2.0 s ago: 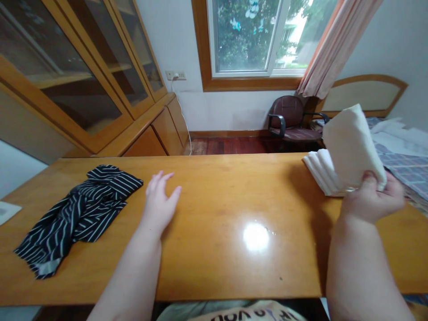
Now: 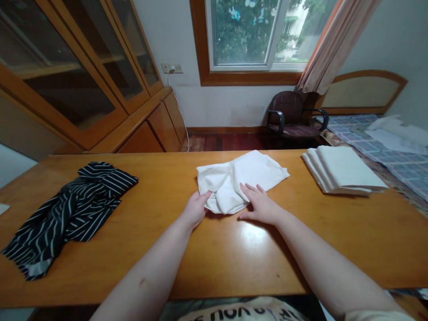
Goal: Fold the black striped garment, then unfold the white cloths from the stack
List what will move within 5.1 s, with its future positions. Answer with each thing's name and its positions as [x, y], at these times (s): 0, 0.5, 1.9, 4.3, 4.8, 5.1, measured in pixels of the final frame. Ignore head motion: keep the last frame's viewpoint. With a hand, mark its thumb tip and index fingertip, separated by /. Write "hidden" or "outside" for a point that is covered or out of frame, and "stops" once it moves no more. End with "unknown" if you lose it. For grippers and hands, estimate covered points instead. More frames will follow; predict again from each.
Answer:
white cloth: [241, 181] [224, 197] [218, 201] [59, 206] [61, 214] [61, 214]
white cloth: [349, 167] [349, 167] [349, 167] [348, 167] [339, 158] [249, 178]
left hand: [214, 193]/[216, 188] [186, 198]/[194, 185] [150, 180]/[131, 173] [109, 203]/[99, 199] [172, 193]/[164, 176] [222, 197]/[219, 181]
right hand: [240, 218]/[238, 187] [267, 185]/[264, 176] [304, 172]/[305, 167] [323, 180]/[330, 178] [338, 169]/[333, 168] [275, 175]/[265, 175]

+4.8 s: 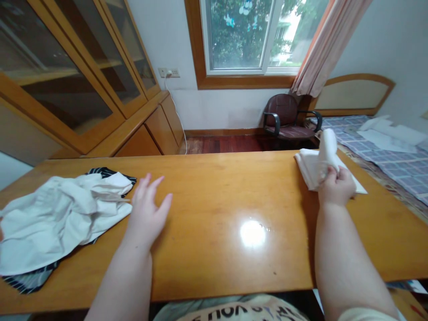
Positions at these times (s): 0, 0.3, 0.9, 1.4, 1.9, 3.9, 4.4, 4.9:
white cloth: [330, 157] [246, 179] [227, 188] [238, 186] [223, 184] [227, 187] [232, 208] [158, 190]
left hand: [170, 195]/[163, 178] [219, 197]/[217, 182] [237, 217]/[234, 193] [219, 197]/[222, 193] [215, 195]/[213, 188] unknown
right hand: [330, 168]/[326, 167] [271, 175]/[262, 175] [243, 205]/[233, 199] [264, 184]/[271, 169] [246, 197]/[248, 203] [263, 185]/[273, 167] [244, 217]/[242, 220] [296, 170]/[296, 168]

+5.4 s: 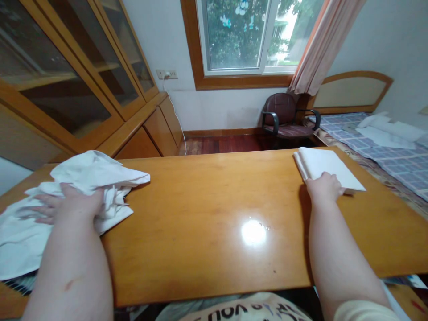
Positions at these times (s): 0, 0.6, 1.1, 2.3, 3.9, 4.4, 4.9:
white cloth: [329, 168] [299, 145] [219, 189] [225, 181] [228, 215] [225, 211] [222, 205]
left hand: [109, 186]/[63, 184] [209, 197]/[203, 181] [227, 202]/[212, 182] [217, 195]/[211, 185] [209, 195]/[209, 189] unknown
right hand: [309, 179]/[321, 176] [327, 168]/[336, 165] [235, 217]/[234, 189] [243, 200]/[244, 197] [237, 204]/[235, 204] unknown

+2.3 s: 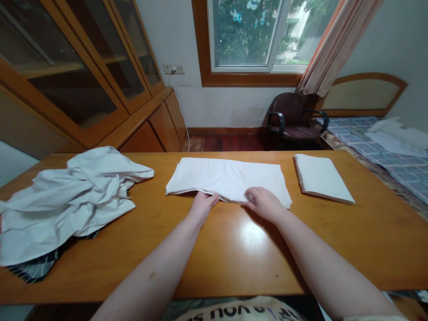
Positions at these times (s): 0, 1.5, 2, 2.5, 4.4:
white cloth: [229, 180] [231, 215] [228, 210] [226, 204] [229, 195]
right hand: [246, 200]/[247, 197] [240, 204]/[238, 204] unknown

